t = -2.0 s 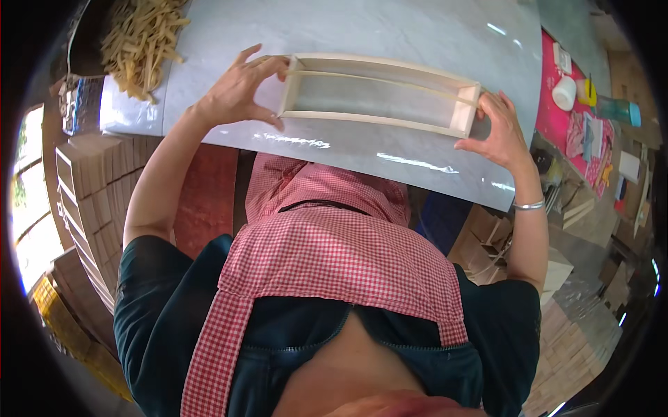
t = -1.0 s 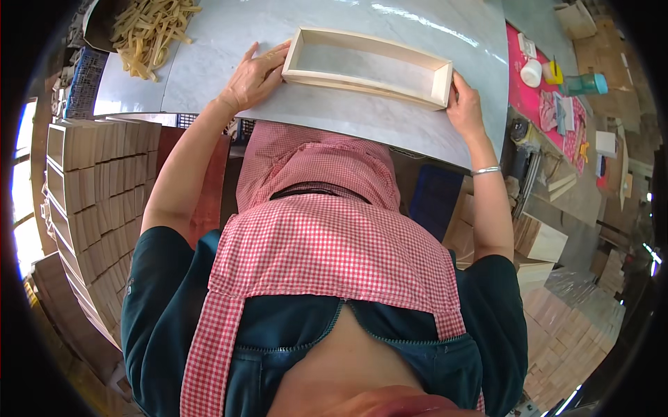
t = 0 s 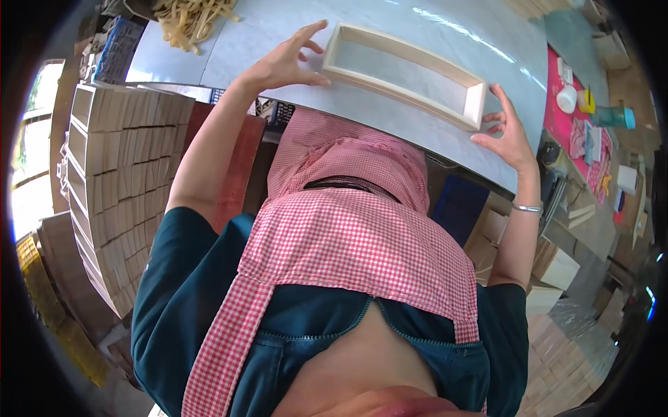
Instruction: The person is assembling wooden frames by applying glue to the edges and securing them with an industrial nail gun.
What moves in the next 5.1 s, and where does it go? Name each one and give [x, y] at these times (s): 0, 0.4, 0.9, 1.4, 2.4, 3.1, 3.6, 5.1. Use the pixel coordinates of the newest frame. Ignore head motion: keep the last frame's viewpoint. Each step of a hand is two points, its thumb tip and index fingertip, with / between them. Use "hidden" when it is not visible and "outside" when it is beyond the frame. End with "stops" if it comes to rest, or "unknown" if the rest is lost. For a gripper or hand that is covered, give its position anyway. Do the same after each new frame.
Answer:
rectangular wooden frame: [405, 74] [400, 71] [405, 68] [401, 65] [403, 60] [412, 62] [402, 61] [394, 62]
left hand: [319, 73]/[320, 27] [319, 80]/[331, 27] [326, 88]/[338, 33] [332, 82]/[331, 24] [318, 51]/[320, 55] [350, 50]/[346, 36] [474, 104]/[458, 88] [299, 29]/[303, 36]
right hand: [473, 130]/[493, 83] [462, 127]/[481, 74] [467, 112]/[485, 67] [468, 120]/[481, 71] [475, 93]/[470, 94] [485, 100]/[477, 95] [478, 119]/[474, 109] [528, 77]/[536, 78]

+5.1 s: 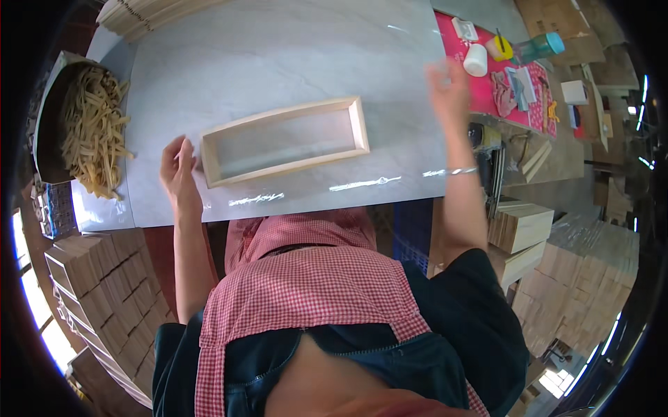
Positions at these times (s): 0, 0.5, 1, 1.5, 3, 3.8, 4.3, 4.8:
white glue bottle with red nozzle: [476, 59] [489, 59] [470, 75] [382, 103] [247, 150] [238, 124] [239, 105] [300, 98]
left hand: [185, 143]/[193, 144] [168, 195]/[178, 214] [270, 196]/[269, 200] [292, 180]/[292, 168] [302, 180]/[293, 158] [302, 180]/[297, 160] [301, 180]/[293, 163] [298, 181]/[289, 166]
right hand: [430, 69]/[440, 63] [477, 55]/[498, 70] [477, 85]/[485, 86] [398, 122]/[400, 92] [242, 168]/[247, 127] [227, 139]/[239, 103] [226, 119]/[243, 86] [288, 104]/[315, 79]

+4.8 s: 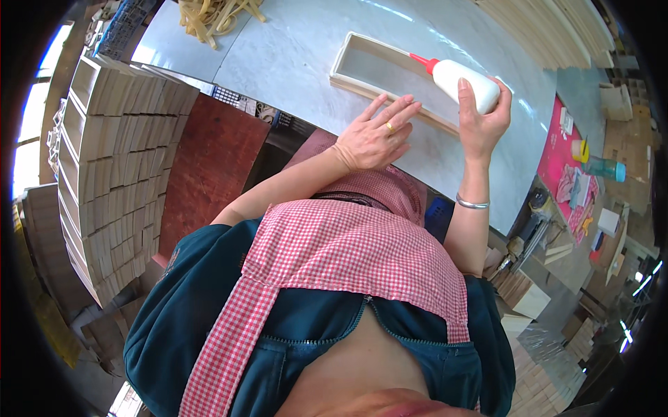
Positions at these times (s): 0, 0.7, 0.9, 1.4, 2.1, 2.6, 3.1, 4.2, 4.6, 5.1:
white glue bottle with red nozzle: [462, 84] [519, 133] [520, 138] [515, 169] [395, 96] [445, 122] [496, 164] [564, 165] [562, 142] [562, 151]
left hand: [405, 145]/[406, 128] [402, 142]/[404, 128] [403, 143]/[401, 128] [403, 141]/[400, 129] [402, 144]/[406, 129] [403, 144]/[408, 130] [402, 143]/[403, 131] [391, 143]/[395, 132] [380, 142]/[386, 132] [386, 136]/[390, 128]
right hand: [460, 82]/[485, 80] [517, 129]/[534, 134] [519, 134]/[536, 138] [516, 165]/[532, 166] [400, 94]/[421, 80] [443, 120]/[467, 112] [496, 160]/[514, 159] [557, 168]/[563, 178] [551, 138]/[563, 155] [569, 246]/[564, 249]

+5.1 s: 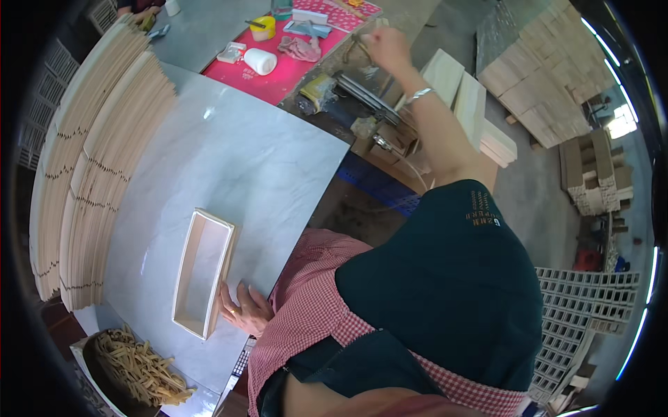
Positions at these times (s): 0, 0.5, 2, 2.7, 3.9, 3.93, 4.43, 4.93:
rectangular wooden frame: [204, 273] [204, 273] [220, 296] [215, 270] [226, 284] stops
thin wooden panel: [438, 83] [435, 80] [208, 290] [200, 260] [205, 271] stops
right hand: [368, 39]/[373, 44] [440, 70]/[449, 85] [253, 278]/[196, 275] [233, 245]/[189, 246] [230, 245]/[193, 240] [231, 247]/[194, 239] [252, 227]/[249, 223] [244, 226]/[245, 225]

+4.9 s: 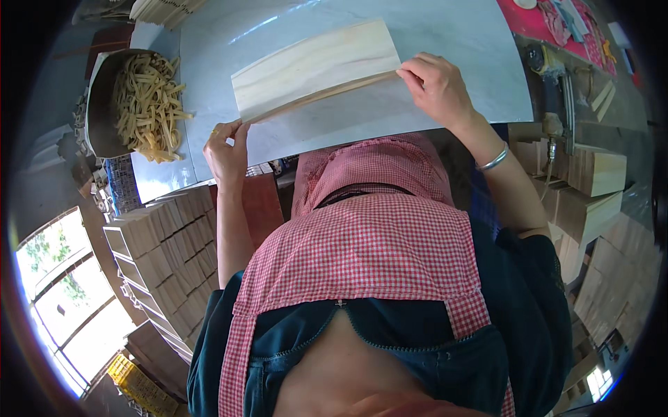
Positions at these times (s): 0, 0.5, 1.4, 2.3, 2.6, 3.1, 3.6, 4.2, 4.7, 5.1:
rectangular wooden frame: [318, 92] [323, 92] [332, 80] [321, 81] [320, 84] [321, 82] [327, 82] stops
yellow pneumatic nail gun: [547, 77] [547, 77] [547, 77] [547, 77] [547, 77] [547, 77] [539, 65] [551, 56] [470, 51] [469, 52]
left hand: [246, 128]/[242, 123] [246, 132]/[242, 128] [285, 104]/[273, 83] [377, 72]/[357, 48] [383, 66]/[359, 45] [381, 67]/[359, 46] [388, 60]/[364, 41] [397, 61]/[376, 28] [400, 62]/[380, 28] unknown
right hand: [406, 69]/[409, 69] [404, 60]/[406, 66] [393, 33]/[395, 28] [397, 36]/[398, 33] [416, 67]/[417, 66] [410, 68]/[410, 70] [523, 75]/[541, 61] [543, 76]/[551, 81] [469, 76]/[482, 87] [464, 77]/[476, 88]

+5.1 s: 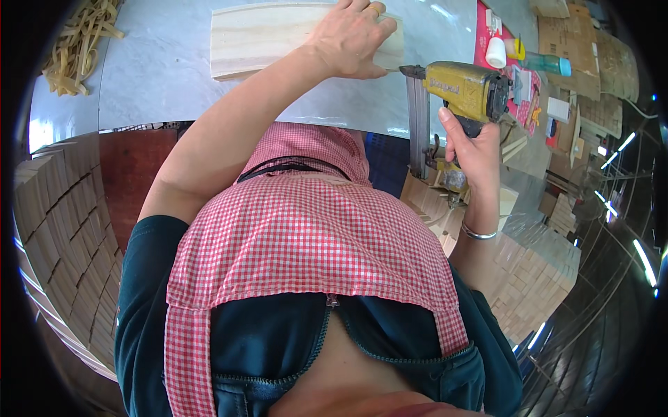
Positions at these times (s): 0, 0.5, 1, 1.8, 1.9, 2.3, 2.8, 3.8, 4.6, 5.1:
rectangular wooden frame: [306, 52] [305, 51] [306, 51] [308, 50] [308, 50] [333, 53] [338, 52] [332, 40] [320, 34] [310, 35]
thin wooden panel: [306, 39] [305, 38] [306, 39] [307, 40] [307, 40] [332, 35] [337, 35] [337, 26] [322, 17] [307, 16]
yellow pneumatic nail gun: [461, 98] [462, 73] [470, 54] [469, 41] [471, 44] [446, 83] [440, 82] [367, 82] [347, 47] [339, 39]
right hand: [443, 111]/[445, 121] [442, 88]/[446, 100] [450, 70]/[455, 84] [453, 56]/[459, 73] [455, 58]/[460, 75] [433, 100]/[438, 110] [423, 102]/[429, 111] [359, 113]/[364, 100] [341, 82]/[354, 81] [340, 75]/[352, 71]

